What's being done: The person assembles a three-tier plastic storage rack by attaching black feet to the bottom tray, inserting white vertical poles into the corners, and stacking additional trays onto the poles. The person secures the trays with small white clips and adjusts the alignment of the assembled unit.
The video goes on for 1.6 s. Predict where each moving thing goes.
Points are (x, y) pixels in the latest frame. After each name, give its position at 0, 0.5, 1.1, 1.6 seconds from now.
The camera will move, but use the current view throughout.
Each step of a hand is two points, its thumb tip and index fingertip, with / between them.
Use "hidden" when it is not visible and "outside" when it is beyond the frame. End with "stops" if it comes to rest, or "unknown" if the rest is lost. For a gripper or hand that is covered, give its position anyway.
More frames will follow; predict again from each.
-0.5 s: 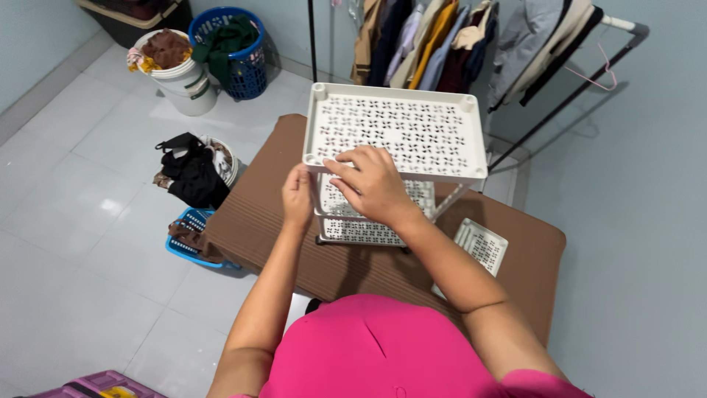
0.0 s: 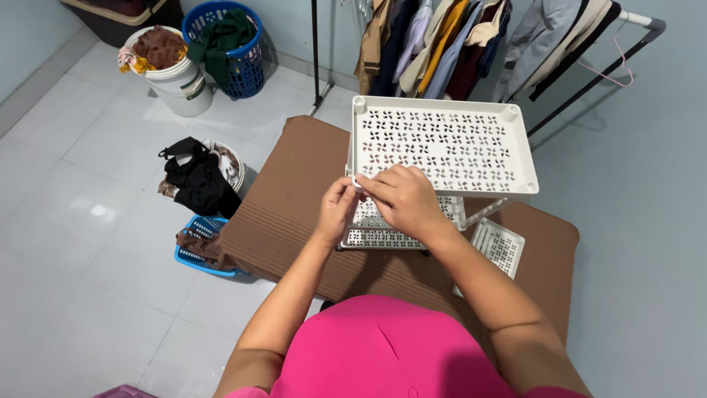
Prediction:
left hand: (351, 187)/(360, 184) (359, 181)/(364, 187) (364, 183)/(366, 175) (340, 115)/(360, 115)
right hand: (372, 196)/(358, 179) (370, 193)/(357, 175) (369, 196)/(368, 158) (373, 148)/(374, 129)

